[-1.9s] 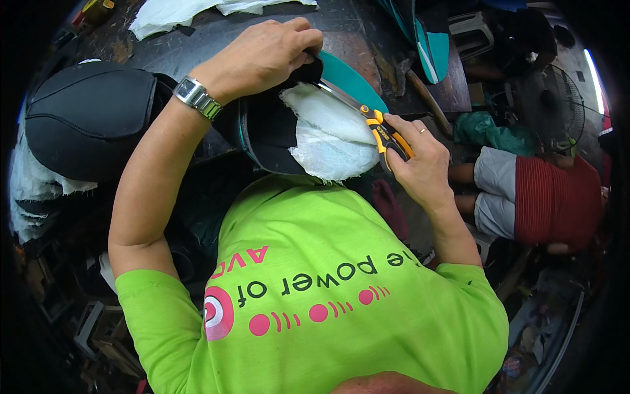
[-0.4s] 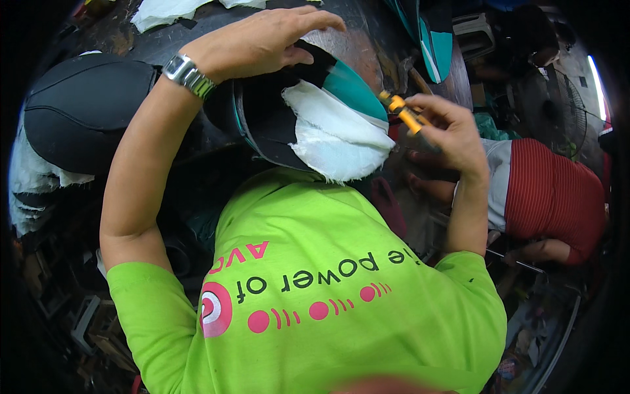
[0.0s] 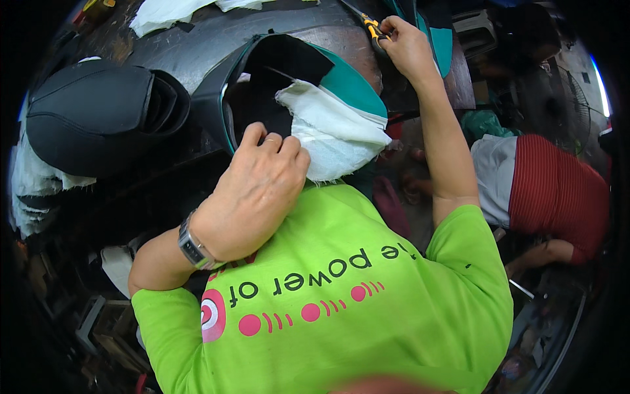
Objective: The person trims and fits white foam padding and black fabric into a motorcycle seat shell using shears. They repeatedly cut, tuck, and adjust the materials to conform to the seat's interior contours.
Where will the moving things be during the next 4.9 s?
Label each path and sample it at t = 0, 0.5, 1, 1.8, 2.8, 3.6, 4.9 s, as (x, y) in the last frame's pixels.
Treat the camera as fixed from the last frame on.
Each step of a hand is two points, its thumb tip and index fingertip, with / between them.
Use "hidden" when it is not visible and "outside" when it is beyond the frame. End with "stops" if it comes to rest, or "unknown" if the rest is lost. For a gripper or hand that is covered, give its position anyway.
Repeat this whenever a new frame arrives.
yellow and black scissors: (370, 25) (385, 23) stops
black and teal shell with white lining: (290, 98) (280, 81) (271, 85) (283, 78) (286, 74) (288, 74) (291, 71)
left hand: (289, 184)/(295, 162) (277, 130)/(283, 86) (289, 83)/(278, 84) (312, 117)/(322, 84) (319, 116)/(323, 71) (321, 109)/(311, 48) (326, 113)/(327, 71)
right hand: (379, 39)/(382, 24) (340, 67)/(308, 57) (325, 81)/(308, 66) (318, 39)/(334, 35) (345, 70)/(354, 67) (337, 69)/(342, 65) (346, 57)/(351, 28)

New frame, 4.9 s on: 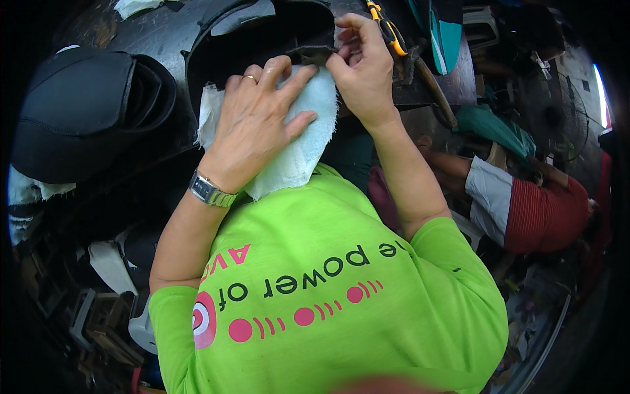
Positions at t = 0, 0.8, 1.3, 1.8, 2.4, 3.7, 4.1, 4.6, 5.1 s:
black and teal shell with white lining: (271, 69) (274, 67) (276, 74) (319, 34) (318, 41) (312, 40) (313, 39) (315, 36) (309, 34)
left hand: (307, 114)/(310, 70) (306, 115)/(313, 73) (317, 106)/(323, 66) (262, 100)/(270, 76) (280, 89)/(291, 72) (278, 60)/(263, 65) (287, 58)/(269, 60) (280, 76)/(275, 50) (269, 83)/(272, 62)
right hand: (332, 53)/(338, 22) (332, 74)/(313, 62) (346, 75)/(359, 40) (301, 83)/(311, 27) (313, 91)/(317, 70) (322, 92)/(305, 78) (307, 101)/(290, 91) (325, 63)/(320, 45) (316, 62)/(305, 54)

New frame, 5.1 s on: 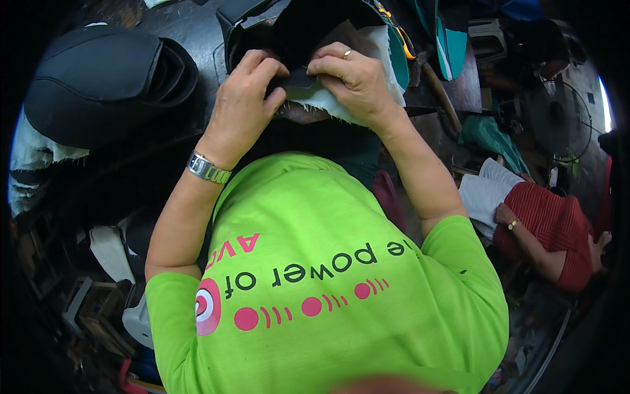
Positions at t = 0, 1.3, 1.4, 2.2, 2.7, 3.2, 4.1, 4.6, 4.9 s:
wooden-handled hammer: (436, 86) (436, 86) (436, 86) (452, 58) (429, 76) (380, 98) (404, 123) (405, 175) (424, 145)
black and teal shell with white lining: (313, 47) (314, 44) (315, 42) (357, 34) (373, 38) (341, 101) (350, 123) (335, 132) (350, 127)
left hand: (275, 91)/(279, 71) (287, 125)/(296, 71) (288, 124)/(299, 69) outside (291, 11)/outside (266, 60)/outside (274, 70)/(315, 8) (272, 76)/(304, 10) (304, 69)/(336, 7)
right hand: (319, 73)/(309, 65) (316, 94)/(310, 77) (317, 99)/(313, 78) (446, 63)/(451, 47) (392, 87)/(387, 64) (349, 94)/(348, 70) (373, 111)/(375, 78) (382, 140)/(381, 114) (399, 129)/(401, 108)

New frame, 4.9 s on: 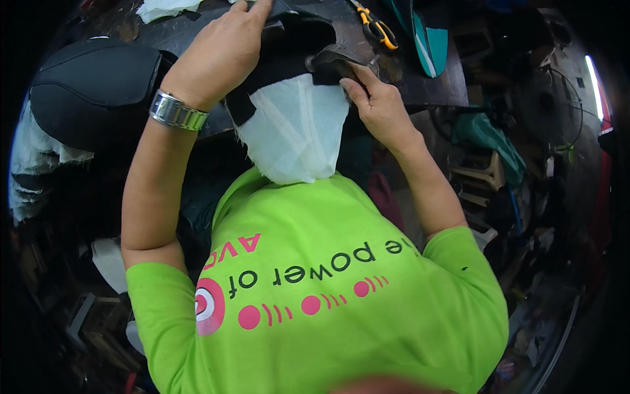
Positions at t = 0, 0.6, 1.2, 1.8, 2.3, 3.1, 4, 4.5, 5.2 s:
wooden-handled hammer: (350, 75) (356, 43) (334, 58) (311, 43) (345, 63) (289, 114) (402, 58) (407, 78) (407, 78)
black and teal shell with white lining: (291, 81) (290, 73) (292, 71) (294, 62) (300, 62) (299, 58) (290, 58) outside (114, 76)
stack of black shells with white lining: (100, 95) (100, 95) (100, 95) (100, 95) (100, 95) (100, 95) (100, 95) (100, 95) (143, 100)
left hand: (245, 39)/outside (297, 12)/outside (271, 8)/outside (235, 34)/(234, 3) (238, 36)/(235, 3) (223, 53)/(222, 20) (234, 52)/(222, 11) unknown
right hand: (341, 80)/(342, 65) (353, 48)/(357, 31) (326, 60)/(331, 43) (304, 58)/(307, 37) (322, 77)/(322, 58) (281, 124)/(269, 104) (392, 52)/(404, 36) outside (205, 108)/(192, 97)

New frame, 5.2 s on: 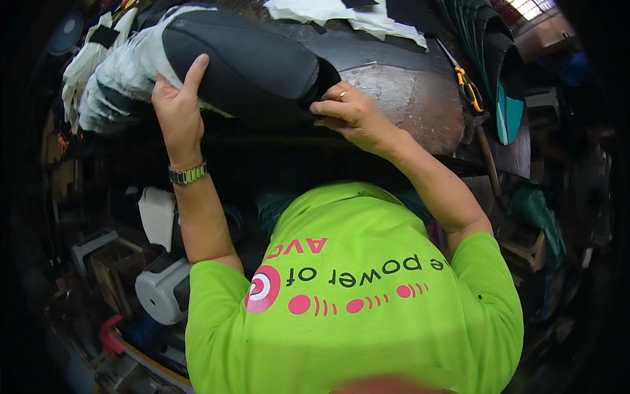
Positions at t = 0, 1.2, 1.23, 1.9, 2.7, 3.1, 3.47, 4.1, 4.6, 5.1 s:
black and teal shell with white lining: (246, 64) (268, 93) (267, 95) (258, 131) (183, 227) (216, 225) (217, 213) hidden hidden hidden
stack of black shells with white lining: (241, 87) (276, 107) (274, 109) (266, 141) (189, 236) (218, 231) (219, 218) hidden hidden hidden
black and teal shell with white stripe: (504, 84) (504, 84) (504, 84) (504, 84) (504, 84) (504, 84) (504, 84) (504, 84) (524, 76) (399, 99)
left hand: (202, 59)/(191, 45) (186, 72)/(186, 59) (185, 73)/(187, 60) (185, 148)/(186, 126) (148, 251)/(123, 237) (189, 226)/(184, 222) (192, 205)/(189, 209) (237, 163)/(229, 153) (416, 146)/(431, 133) (369, 138)/(380, 129)
right hand: (318, 125)/(310, 111) (340, 124)/(339, 105) (344, 128)/(342, 116) (325, 167)/(315, 164) (281, 245)/(272, 233) (267, 253)/(250, 250) (271, 243)/(243, 242) (447, 91)/(455, 86) (508, 107)/(511, 105) (465, 148)/(469, 128)

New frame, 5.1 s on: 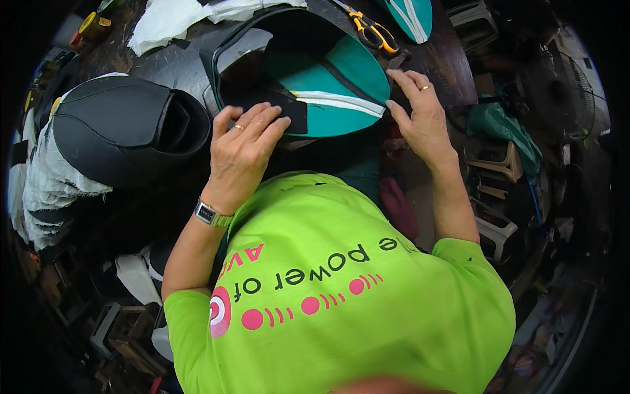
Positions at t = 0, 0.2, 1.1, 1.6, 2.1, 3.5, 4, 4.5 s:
yellow and black scissors: (360, 22) (360, 22) (363, 18) (411, 110) (383, 144) (401, 163) (380, 159) (378, 158)
wooden-handled hammer: (397, 79) (409, 82) (428, 87) (443, 92) stops
black and teal shell with white stripe: (295, 74) (297, 70) (293, 70) (318, 84) (307, 77) (317, 95) (321, 102) (320, 104)
left hand: (274, 133)/(281, 119) (275, 130)/(282, 113) (281, 130)/(289, 112) (291, 122)/(293, 115) (324, 113)/(318, 104) (342, 100)/(338, 95) (345, 104)/(342, 98) (360, 94)/(357, 86)
right hand: (394, 99)/(391, 75) (417, 93)/(416, 75) (372, 28)/(368, 6) (401, 147)/(413, 99) (388, 168)/(388, 140) (407, 196)/(408, 160) (382, 191)/(388, 158) (383, 188)/(386, 157)

